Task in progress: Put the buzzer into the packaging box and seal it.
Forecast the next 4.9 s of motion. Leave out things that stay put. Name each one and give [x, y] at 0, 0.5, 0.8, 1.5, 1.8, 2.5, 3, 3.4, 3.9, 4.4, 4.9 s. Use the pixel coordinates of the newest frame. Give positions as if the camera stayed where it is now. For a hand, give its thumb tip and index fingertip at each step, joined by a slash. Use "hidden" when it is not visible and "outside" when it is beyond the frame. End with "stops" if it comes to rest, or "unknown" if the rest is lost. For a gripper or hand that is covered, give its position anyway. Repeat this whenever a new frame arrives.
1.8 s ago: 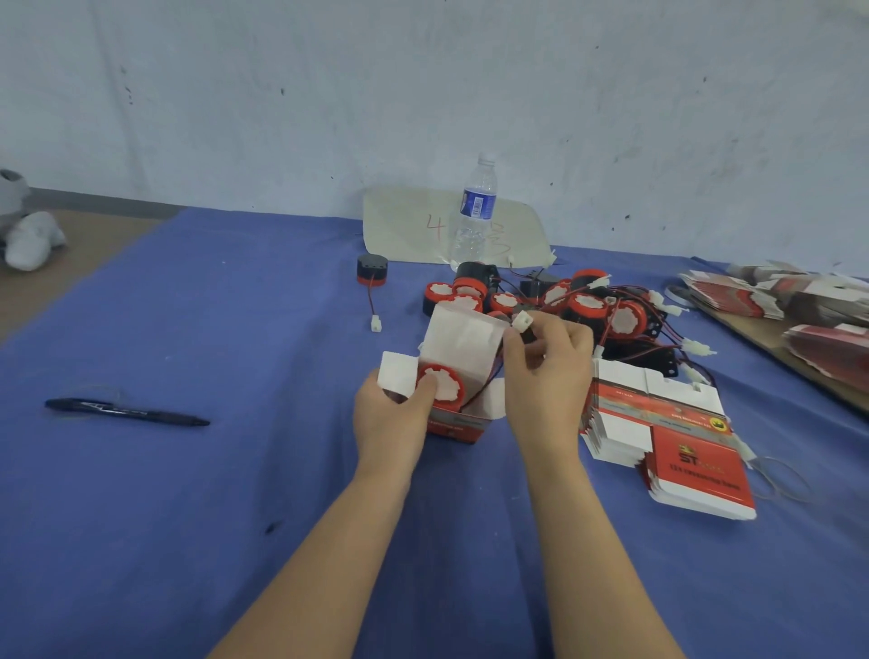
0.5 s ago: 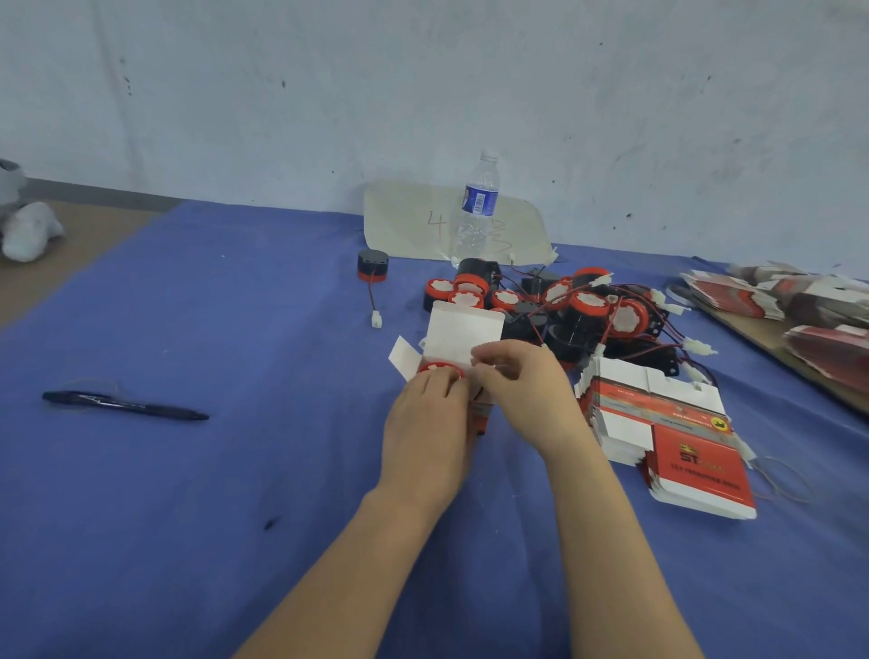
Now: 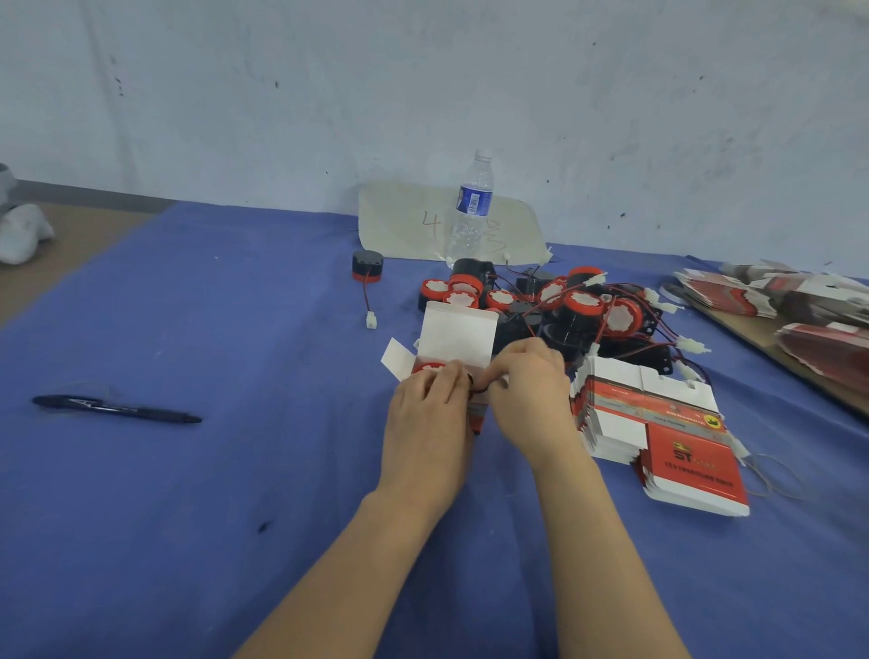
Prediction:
red and white packaging box: [459, 374] [458, 367] [457, 369] [465, 377] [422, 372] [437, 385] [434, 395] [440, 394] [434, 393] [429, 389] [626, 296]
left hand: [463, 405]/[466, 361] [475, 405]/[477, 378] [475, 404]/[479, 381] [480, 403]/[452, 337] [462, 399]/[436, 320] [403, 363]/[392, 330] [399, 378]/[418, 349] [427, 383]/[435, 366] [401, 376]/[433, 357] [406, 384]/[395, 357] [587, 279]/[569, 235]
right hand: [505, 378]/[475, 381] [489, 354]/[479, 330] [482, 366]/[468, 362] [496, 389]/[496, 340] [450, 361]/[465, 334] [455, 377]/[441, 375] [458, 386]/[449, 330] [451, 386]/[441, 361] [444, 380]/[439, 361] [459, 377]/[444, 365] [653, 299]/[672, 263]

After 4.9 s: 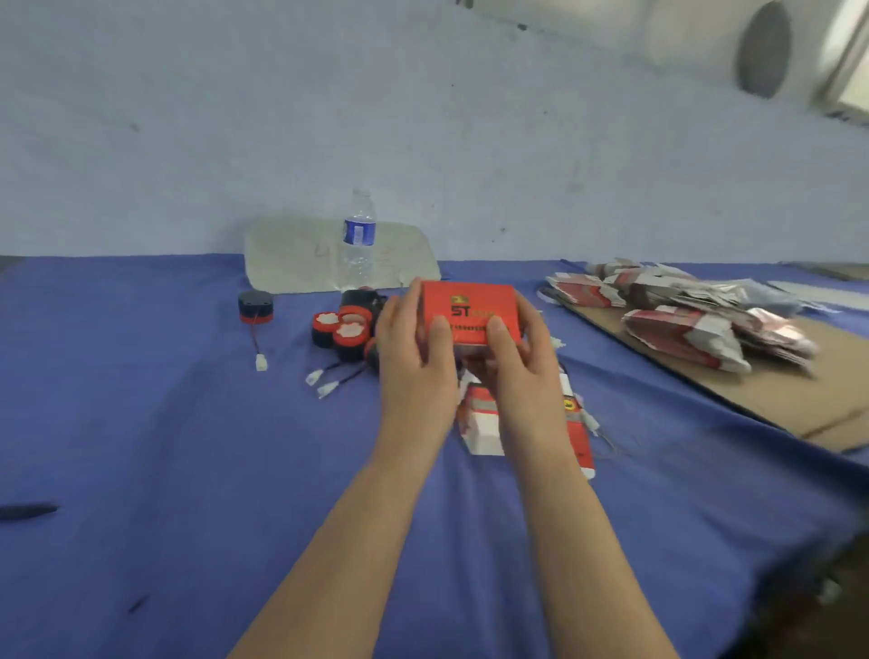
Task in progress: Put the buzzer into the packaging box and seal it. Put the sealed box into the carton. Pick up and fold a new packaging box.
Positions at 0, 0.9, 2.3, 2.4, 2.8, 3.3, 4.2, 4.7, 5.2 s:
red and white packaging box: [568, 408] [568, 408] [484, 351] [448, 344] [324, 372] [343, 398] [333, 414] [351, 412] [354, 412]
left hand: [433, 309]/[417, 272] [653, 374]/[650, 353] [460, 325]/[427, 343] [406, 310]/[387, 330] [316, 348]/[284, 347] [312, 386]/[311, 352] [303, 397]/[298, 353] [310, 377]/[318, 348] [321, 382]/[323, 353]
right hand: [489, 319]/[501, 287] [782, 417]/[753, 391] [522, 352]/[555, 318] [485, 338]/[502, 305] [367, 354]/[346, 344] [360, 389]/[350, 357] [344, 382]/[345, 353] [373, 392]/[362, 368] [375, 387]/[361, 369]

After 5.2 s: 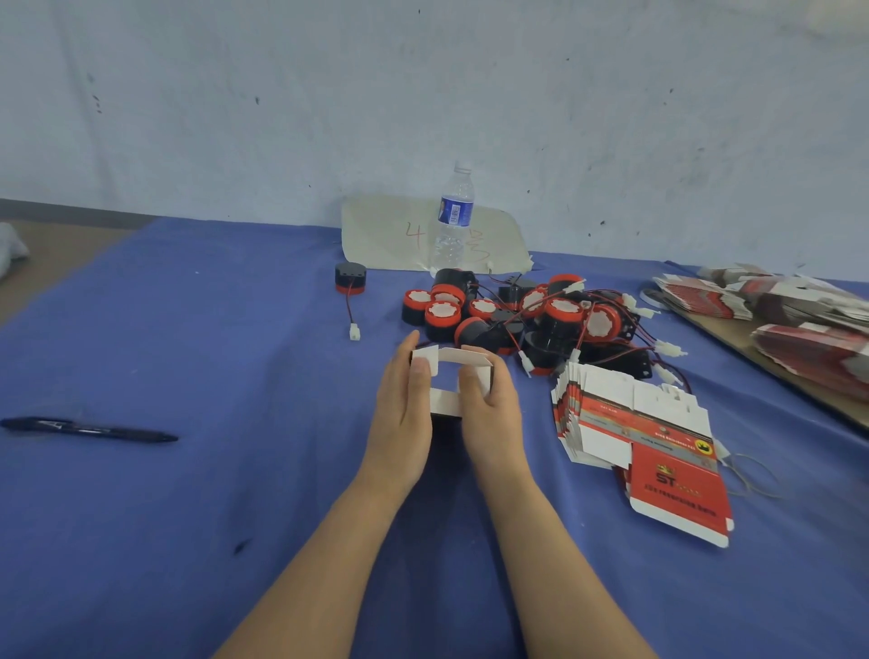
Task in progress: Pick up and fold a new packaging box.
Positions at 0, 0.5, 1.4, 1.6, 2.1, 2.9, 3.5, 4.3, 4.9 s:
red and white packaging box: [448, 391] [452, 384] [432, 380] [442, 378] [441, 386] [437, 378] [438, 404] [423, 381] [403, 400]
left hand: [419, 354]/[421, 325] [433, 357]/[428, 327] [420, 365]/[403, 331] [422, 376]/[411, 333] [413, 370]/[408, 325] [395, 336]/[410, 338] [372, 363]/[362, 344] [351, 321]/[387, 334] [359, 338]/[407, 342]
right hand: [468, 369]/[456, 348] [462, 355]/[453, 350] [433, 377]/[444, 343] [442, 374]/[456, 339] [450, 357]/[448, 342] [466, 348]/[456, 327] [495, 383]/[491, 383] [451, 381]/[441, 361] [434, 388]/[430, 415]

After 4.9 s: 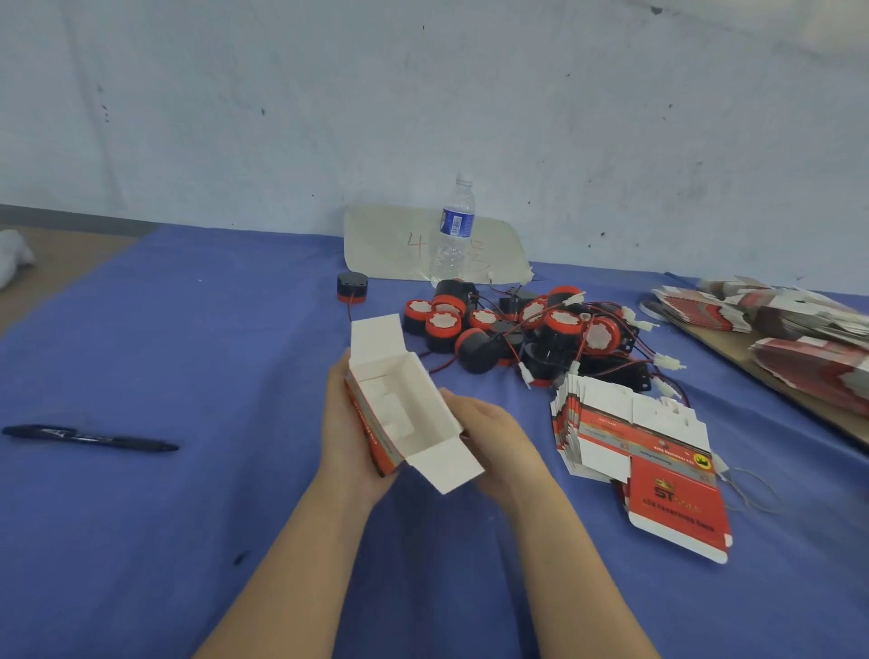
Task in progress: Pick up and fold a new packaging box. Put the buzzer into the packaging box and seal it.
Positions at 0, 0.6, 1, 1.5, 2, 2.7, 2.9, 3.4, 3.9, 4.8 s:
red and white packaging box: [403, 410] [406, 411] [408, 419] [398, 395] [429, 420] [439, 401] [439, 401] [439, 401] [439, 401] [448, 388]
red and black wired buzzer: [352, 287] [352, 287] [352, 287] [352, 287] [352, 287] [352, 287] [348, 282] [328, 295] [419, 353] [490, 347]
left hand: [360, 349]/[408, 354] [365, 350]/[412, 363] [373, 361]/[404, 381] [346, 354]/[385, 358] [363, 371]/[376, 405] [313, 319]/[334, 323] [307, 316]/[313, 321] [311, 310]/[319, 316] [406, 297]/[438, 326] [455, 397]/[380, 350]
right hand: [434, 399]/[430, 426] [447, 381]/[445, 415] [466, 369]/[456, 420] [455, 357]/[430, 378] [485, 400]/[470, 420] [334, 334]/[331, 336] [322, 344]/[333, 345] [343, 254]/[348, 246] [509, 261]/[500, 247] [498, 333]/[510, 333]

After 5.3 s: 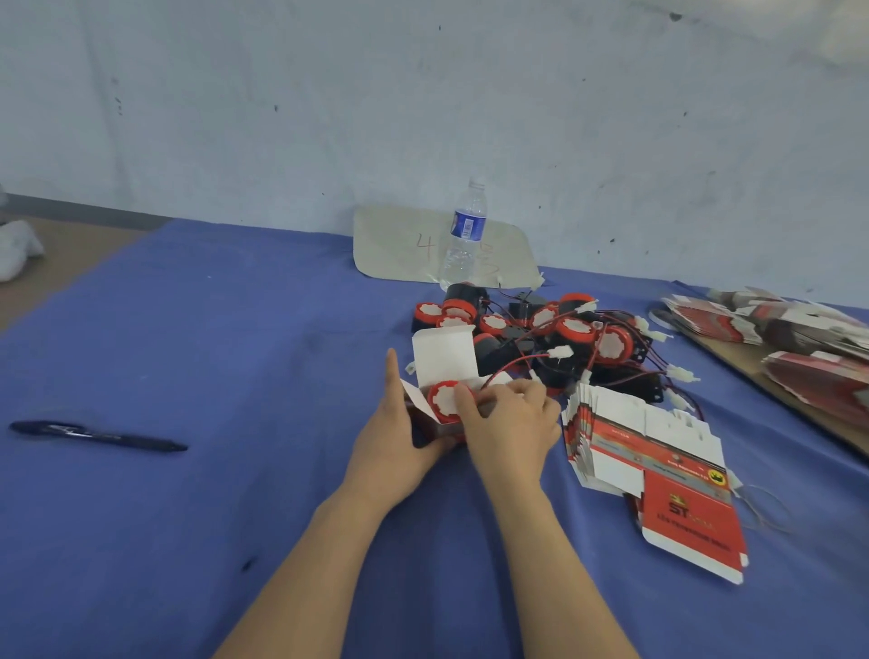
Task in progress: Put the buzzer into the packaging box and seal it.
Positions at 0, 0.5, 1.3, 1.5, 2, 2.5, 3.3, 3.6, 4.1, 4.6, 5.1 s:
red and white packaging box: [443, 394] [446, 383] [463, 404] [464, 405] [449, 391] [453, 392] [455, 392] [452, 385] stops
red and black wired buzzer: [447, 399] [440, 399] [443, 396] [445, 394] [422, 393] [421, 393] [419, 395] [420, 394] [430, 389] stops
left hand: [462, 430]/[385, 341] [440, 391]/[410, 333] [441, 415]/[451, 391] [442, 409]/[456, 393] [450, 406]/[464, 382] [446, 409]/[460, 384] [447, 412]/[456, 357] [465, 407]/[466, 377] [476, 426]/[475, 383] stops
right hand: [464, 382]/[480, 398] [471, 383]/[470, 395] [553, 377]/[555, 360] [494, 362]/[492, 343] [452, 389]/[449, 375] [464, 379]/[459, 383] [489, 376]/[494, 385] [482, 377]/[487, 385] [485, 397]/[472, 399] [493, 398]/[484, 391] [493, 393]/[475, 385]

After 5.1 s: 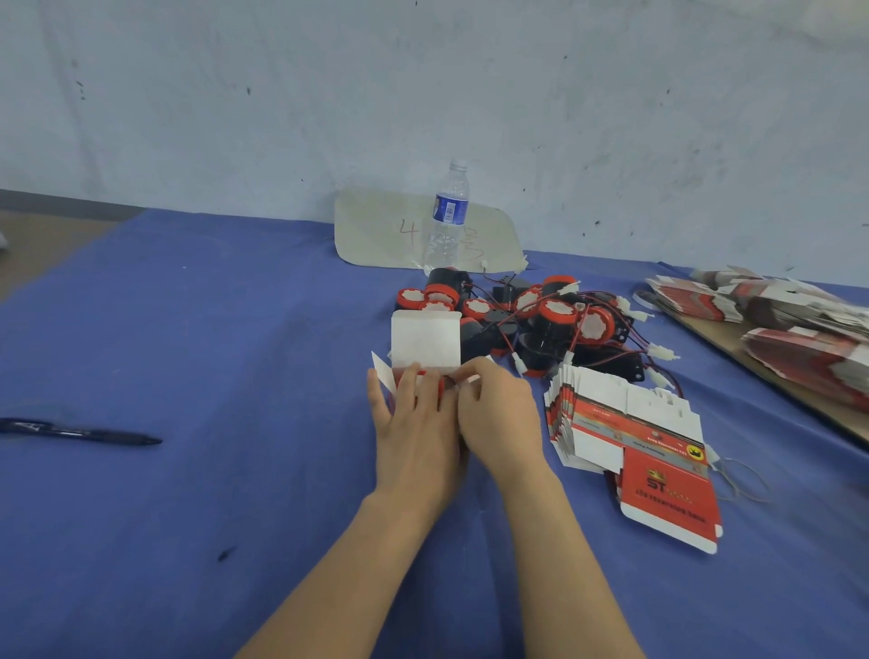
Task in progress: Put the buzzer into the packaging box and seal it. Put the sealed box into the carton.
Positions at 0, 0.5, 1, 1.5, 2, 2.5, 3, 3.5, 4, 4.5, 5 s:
red and white packaging box: [433, 367] [431, 367] [434, 395] [425, 404] [424, 403] [428, 400] [512, 333] hidden hidden hidden hidden
red and white packaging box: [634, 431] [634, 431] [634, 431] [634, 431] [634, 431] [634, 431] [634, 431] [634, 431] [634, 431] [649, 423] [630, 371]
left hand: [458, 409]/[457, 368] [445, 396]/[460, 377] [395, 367]/[402, 353] [398, 390]/[427, 367] [403, 388]/[430, 368] [409, 390]/[409, 375] [492, 315]/[477, 280] outside [833, 423]/[808, 383] [615, 436]/[598, 391] [602, 355]/[556, 334]
right hand: [474, 376]/[456, 368] [461, 376]/[450, 359] [459, 385]/[482, 323] [427, 405]/[421, 372] [441, 385]/[423, 374] [449, 385]/[434, 379] [542, 335]/[542, 312] unknown

